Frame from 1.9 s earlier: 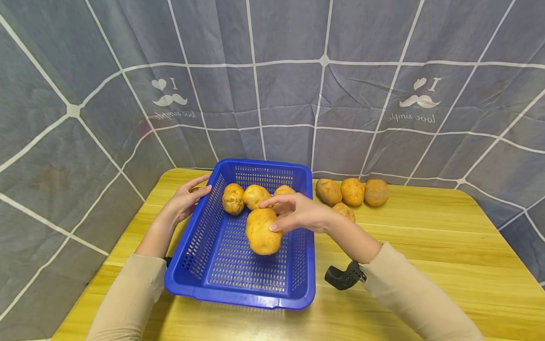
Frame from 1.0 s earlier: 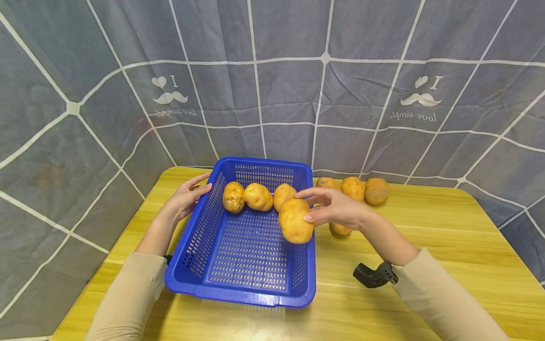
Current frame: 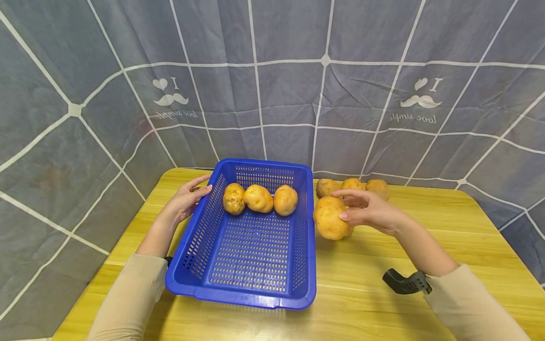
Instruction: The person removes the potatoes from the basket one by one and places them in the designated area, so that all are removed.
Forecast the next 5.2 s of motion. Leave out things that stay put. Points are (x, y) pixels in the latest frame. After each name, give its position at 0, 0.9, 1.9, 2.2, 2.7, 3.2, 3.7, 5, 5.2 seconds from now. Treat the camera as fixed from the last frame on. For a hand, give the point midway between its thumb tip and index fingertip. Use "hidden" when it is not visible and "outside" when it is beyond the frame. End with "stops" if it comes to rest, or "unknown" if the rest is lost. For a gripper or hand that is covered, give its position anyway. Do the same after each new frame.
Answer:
large round yellow potato: (332, 218) (364, 219) (376, 223) (374, 225) (371, 222) stops
right hand: (334, 206) (366, 209) (379, 215) (376, 216) (374, 214) (378, 212) (389, 204) (334, 178) (326, 178)

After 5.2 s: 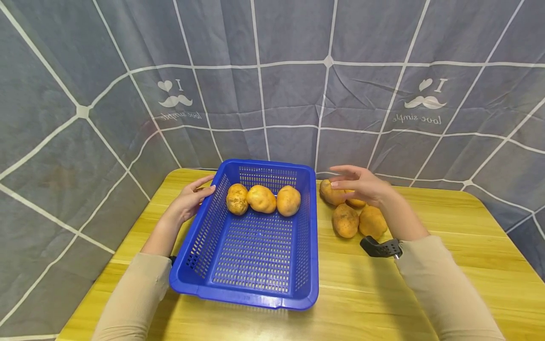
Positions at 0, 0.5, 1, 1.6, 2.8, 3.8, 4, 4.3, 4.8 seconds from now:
right hand: (329, 179) (310, 177) (287, 178) (264, 181) (251, 196) (251, 196) (251, 194) (252, 189) (256, 184)

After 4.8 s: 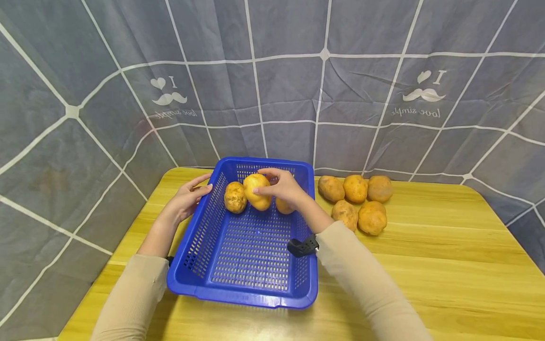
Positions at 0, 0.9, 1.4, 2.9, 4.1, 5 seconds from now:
smooth oblong yellow potato: (258, 191) (266, 193) (279, 194) (339, 208) (380, 217) (402, 223)
right hand: (253, 182) (260, 182) (272, 183) (332, 193) (376, 204) (398, 210)

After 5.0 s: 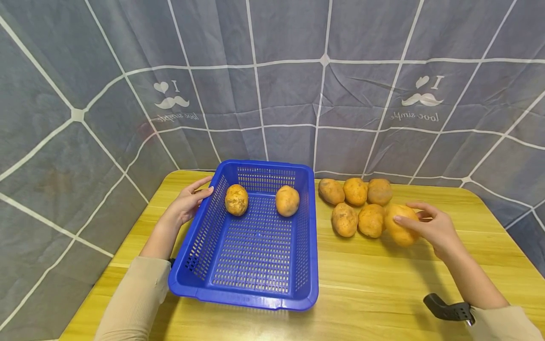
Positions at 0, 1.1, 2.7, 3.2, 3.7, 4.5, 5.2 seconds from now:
right hand: (398, 212) (403, 208) (399, 193) (383, 171) (345, 165) (296, 170) (273, 186)

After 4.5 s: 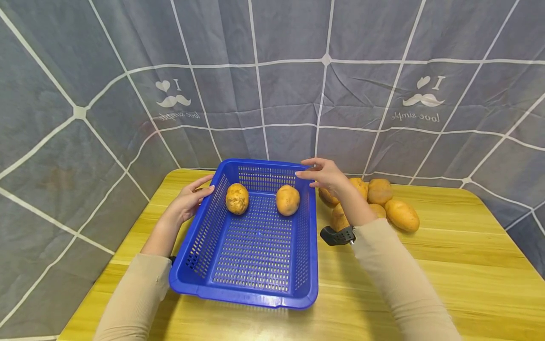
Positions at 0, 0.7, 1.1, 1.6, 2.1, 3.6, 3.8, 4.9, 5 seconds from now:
oval potato with brown spots: (287, 200) (287, 200) (286, 202) (284, 202) (285, 205) (268, 202) (268, 201) (285, 203) (286, 204)
right hand: (297, 169) (274, 185) (274, 192) (273, 197) (272, 199) (261, 193) (263, 191) (283, 194) (284, 194)

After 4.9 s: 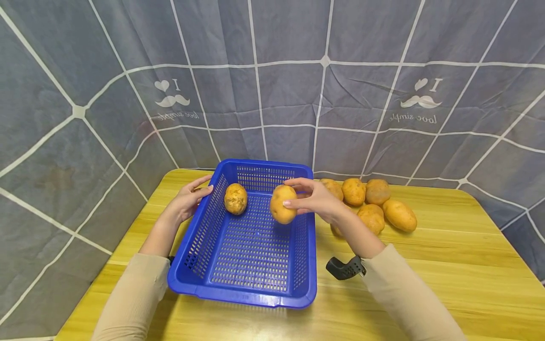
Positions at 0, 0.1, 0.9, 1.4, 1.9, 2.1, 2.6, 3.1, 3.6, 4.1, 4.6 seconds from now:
oval potato with brown spots: (284, 204) (285, 205) (301, 210) (312, 215) (324, 220) (329, 222) (339, 234) (345, 248) (346, 253) stops
right hand: (281, 194) (283, 195) (301, 201) (313, 208) (327, 213) (331, 216) (342, 228) (347, 241) (348, 247) (354, 249) (354, 249)

